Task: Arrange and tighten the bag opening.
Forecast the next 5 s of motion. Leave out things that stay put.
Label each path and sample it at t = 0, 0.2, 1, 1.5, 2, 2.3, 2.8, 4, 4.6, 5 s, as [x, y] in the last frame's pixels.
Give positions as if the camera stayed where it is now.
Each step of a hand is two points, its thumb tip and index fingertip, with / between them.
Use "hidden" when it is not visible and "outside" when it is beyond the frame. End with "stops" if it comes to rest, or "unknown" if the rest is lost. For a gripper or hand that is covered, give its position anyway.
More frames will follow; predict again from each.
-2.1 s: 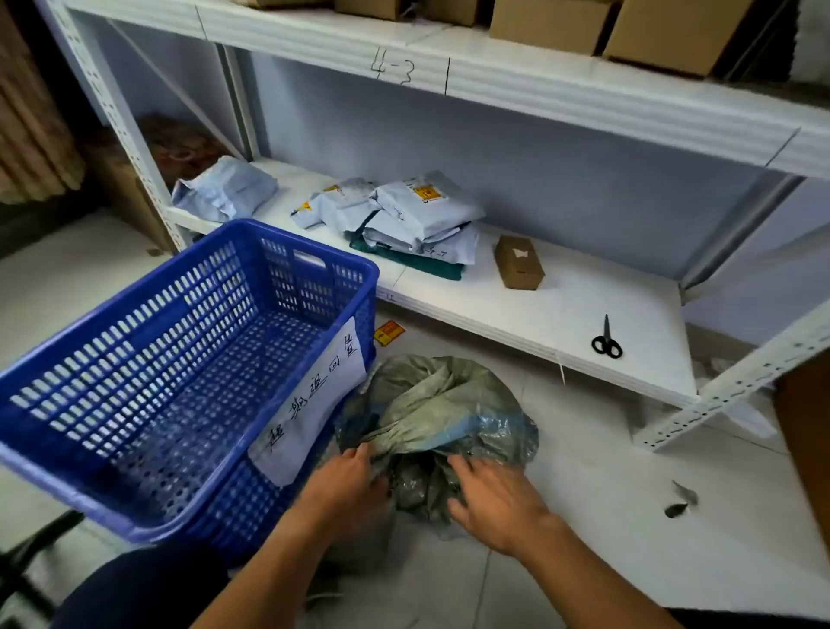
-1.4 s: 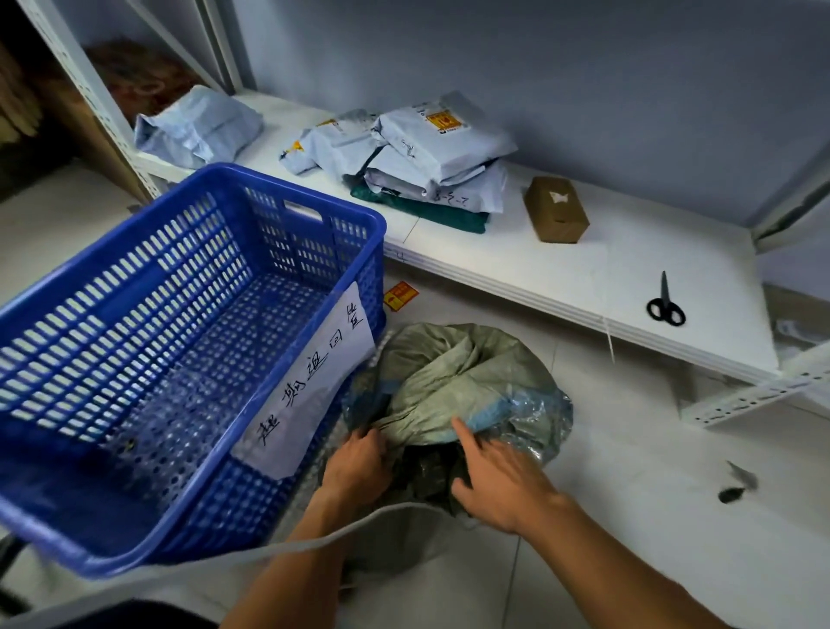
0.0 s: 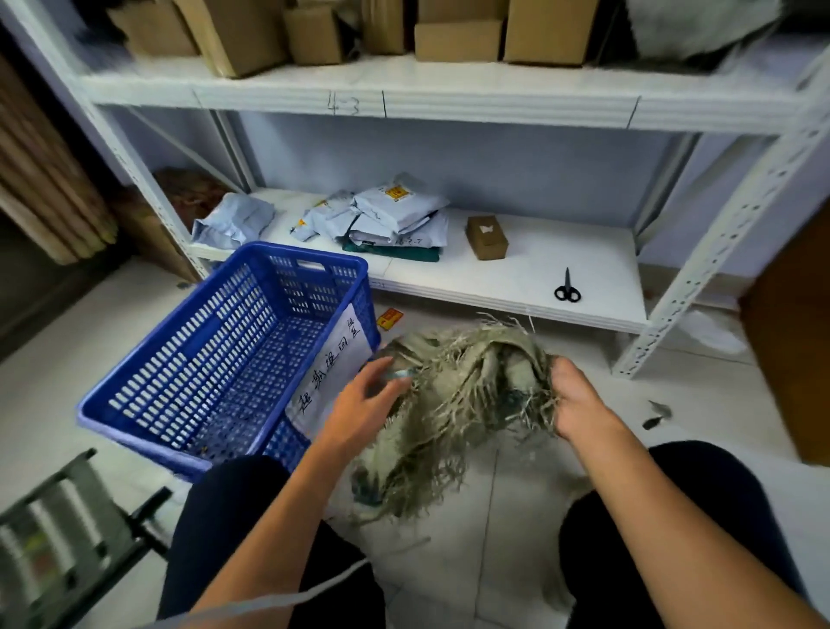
green woven sack: [454, 402] [471, 420] [476, 419] [473, 423] [458, 421] [455, 405] [459, 390] [456, 391] [462, 415] [460, 411]
left hand: [415, 378]/[402, 363] [457, 472]/[407, 414] [488, 510]/[459, 477] [360, 391]/[371, 400] [379, 313]/[366, 353] [369, 294]/[335, 320] [375, 362]/[342, 324] [203, 246]/[205, 253] [209, 290]/[184, 286] [250, 278]/[246, 280]
right hand: [520, 356]/[503, 357] [551, 364]/[538, 368] [560, 379]/[539, 384] [584, 378]/[572, 363] [520, 427]/[575, 385] [616, 401]/[609, 360] [672, 308]/[663, 293] [672, 245]/[684, 219] [660, 270]/[665, 255] [695, 248]/[653, 235]

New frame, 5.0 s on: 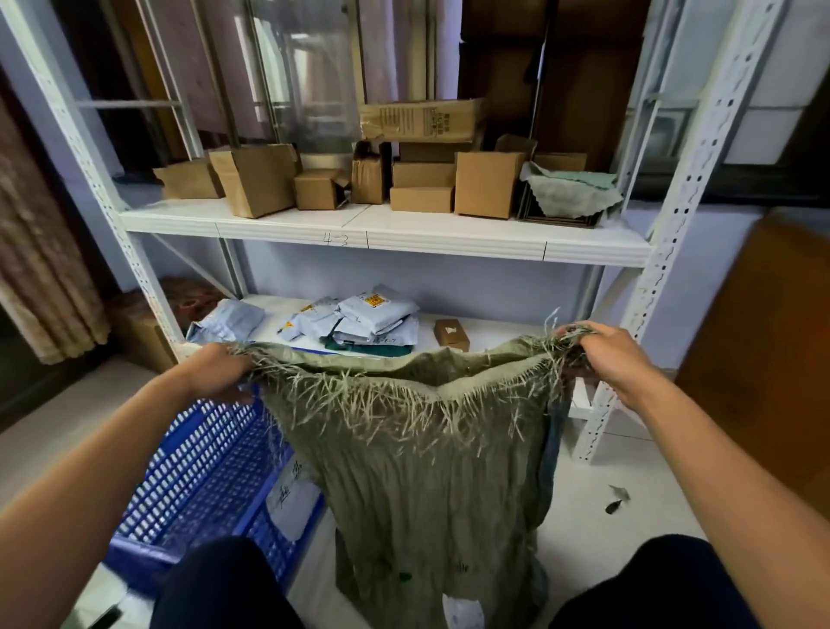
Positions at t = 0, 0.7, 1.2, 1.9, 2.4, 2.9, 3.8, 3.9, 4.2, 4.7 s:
green woven sack: [428, 473] [438, 466] [425, 480] [433, 471] [435, 469] [440, 470] [443, 477] [443, 476] [443, 482] [444, 490]
left hand: [263, 369]/[257, 371] [272, 339]/[292, 336] [263, 366]/[256, 357] [256, 368]/[248, 377] [267, 353]/[290, 342] [279, 351]/[294, 342] [301, 346]/[322, 348] [312, 339]/[327, 341] [317, 355]/[314, 357] [333, 353]/[321, 353]
right hand: [581, 344]/[555, 335] [586, 312]/[579, 300] [578, 388]/[570, 342] [589, 346]/[586, 335] [598, 343]/[578, 346] [593, 351]/[577, 350] [569, 349]/[548, 358] [564, 344]/[551, 347] [548, 360]/[560, 374] [554, 371]/[549, 339]

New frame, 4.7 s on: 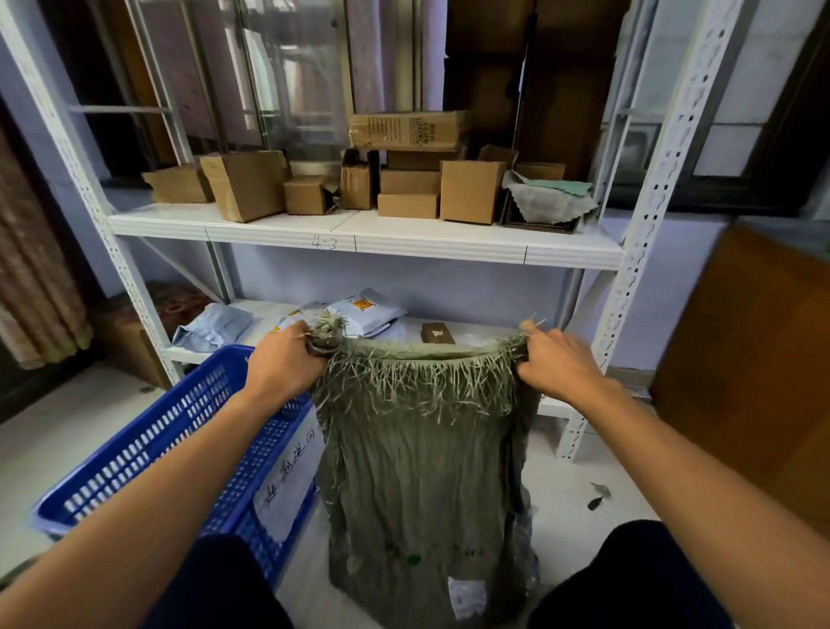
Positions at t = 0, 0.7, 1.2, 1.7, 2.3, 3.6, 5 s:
green woven sack: [428, 477] [424, 478] [421, 486] [423, 491] [427, 494] [425, 520] [425, 543]
left hand: [321, 348]/[309, 348] [317, 352]/[335, 354] [326, 365]/[321, 358] [351, 365]/[339, 366] [357, 369]/[354, 376] [399, 373]/[394, 385] [414, 399]/[414, 407]
right hand: [531, 363]/[527, 334] [516, 361]/[504, 363] [499, 367]/[504, 357] [510, 372]/[495, 384] [486, 368]/[485, 379] [452, 386]/[458, 388] [449, 404]/[436, 400]

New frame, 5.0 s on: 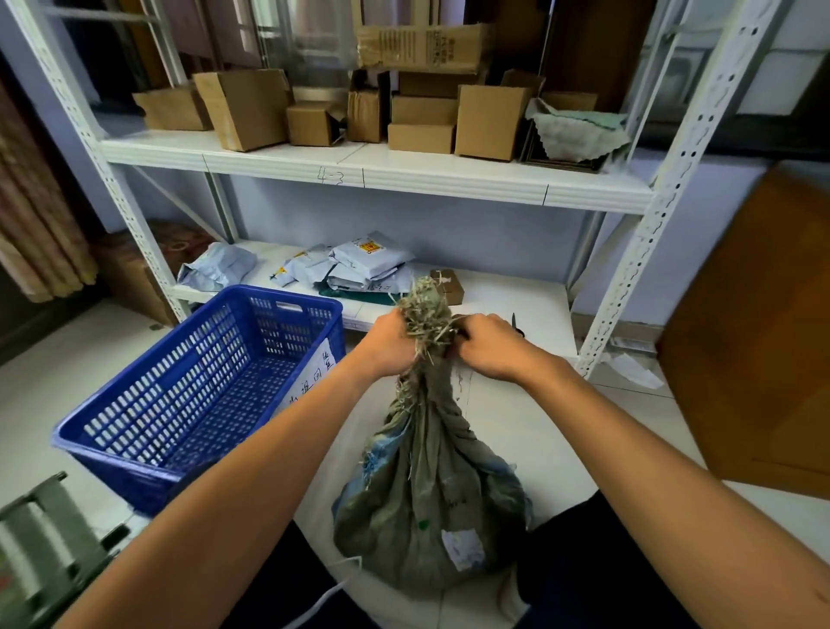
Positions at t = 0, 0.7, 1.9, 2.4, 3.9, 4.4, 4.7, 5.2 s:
green woven sack: [431, 473] [435, 471] [423, 460] [427, 447] [428, 415] [423, 418] [425, 417] [428, 414]
left hand: [424, 337]/[424, 345] [413, 339]/[423, 328] [413, 398]/[420, 405] [397, 370]/[411, 363] [441, 352]/[440, 373] [421, 343]/[429, 361] [431, 336]/[417, 358] [435, 336]/[436, 345]
right hand: [459, 343]/[446, 340] [444, 357]/[454, 363] [435, 446]/[421, 414] [419, 398]/[430, 408] [439, 362]/[448, 340] [410, 394]/[440, 353] [407, 399]/[421, 359] [415, 395]/[408, 390]

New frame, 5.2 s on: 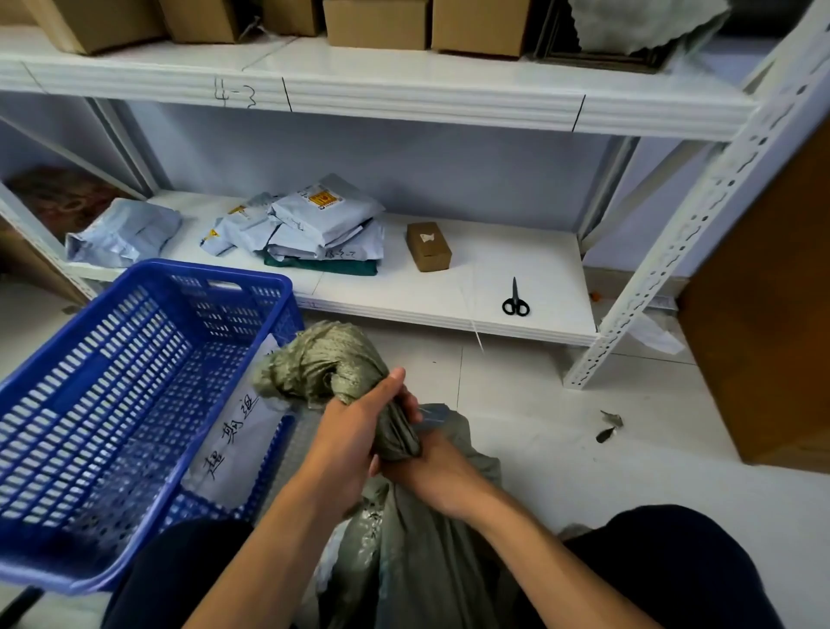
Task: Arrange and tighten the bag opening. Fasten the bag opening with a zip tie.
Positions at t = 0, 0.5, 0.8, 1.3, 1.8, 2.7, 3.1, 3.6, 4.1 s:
green woven sack: [402, 512] [421, 493] [404, 439] [397, 407] [397, 413] [380, 536] [397, 584] [388, 492] [360, 472]
white zip tie: [473, 327] [473, 327] [473, 327] [467, 315] [475, 307] [448, 383] [411, 404] [416, 366] hidden
left hand: [409, 374]/[411, 393] [408, 362]/[420, 381] [407, 350]/[418, 367] [393, 340]/[403, 355] [395, 347]/[406, 363] [385, 391]/[416, 418] [376, 411]/[378, 445] [424, 386]/[419, 417] [377, 366]/[379, 394]
right hand: [381, 465]/[369, 457] [401, 460]/[401, 439] [466, 361]/[470, 359] [472, 332]/[475, 336] [474, 330]/[470, 338] [464, 448]/[462, 426] [430, 458]/[421, 463] [451, 404]/[446, 409] [460, 371]/[459, 376]

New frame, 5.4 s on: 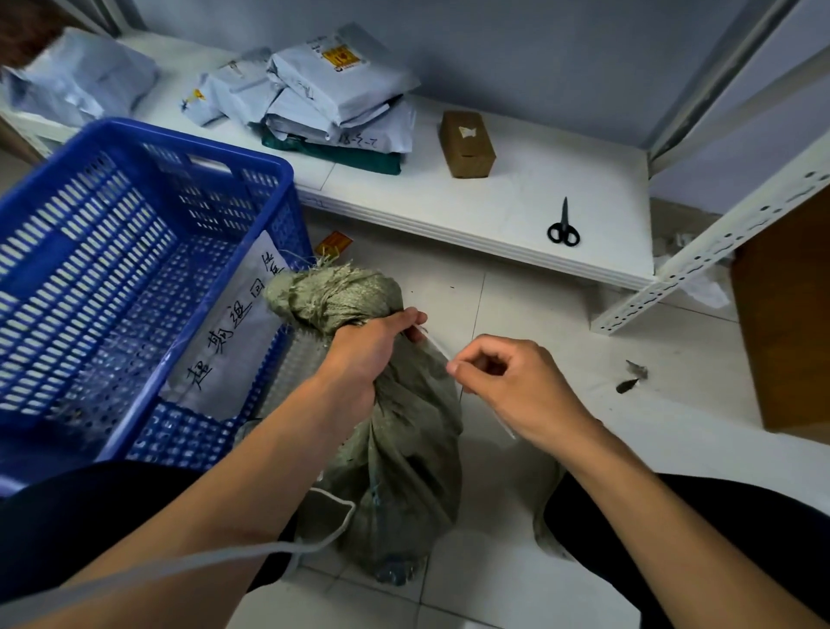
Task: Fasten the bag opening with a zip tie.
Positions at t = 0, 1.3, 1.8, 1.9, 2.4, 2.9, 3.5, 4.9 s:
green woven sack: [396, 434] [390, 458] [387, 460] [388, 461] [391, 461] [405, 452] [416, 448] [421, 463]
white zip tie: [460, 376] [426, 373] [433, 381] [433, 389] [430, 403] [456, 411] [455, 412] [451, 374]
left hand: [420, 316]/[429, 327] [419, 310]/[423, 339] [419, 313]/[421, 339] [421, 316]/[418, 341] [434, 331]/[429, 347] [458, 349]/[432, 399] [447, 360]/[436, 372] [447, 350]/[447, 368]
right hand: [447, 363]/[451, 376] [411, 400]/[409, 392] [389, 409]/[430, 351] [389, 414]/[426, 337] [405, 400]/[414, 371] [429, 399]/[437, 385] [427, 402]/[435, 385] [450, 354]/[438, 361]

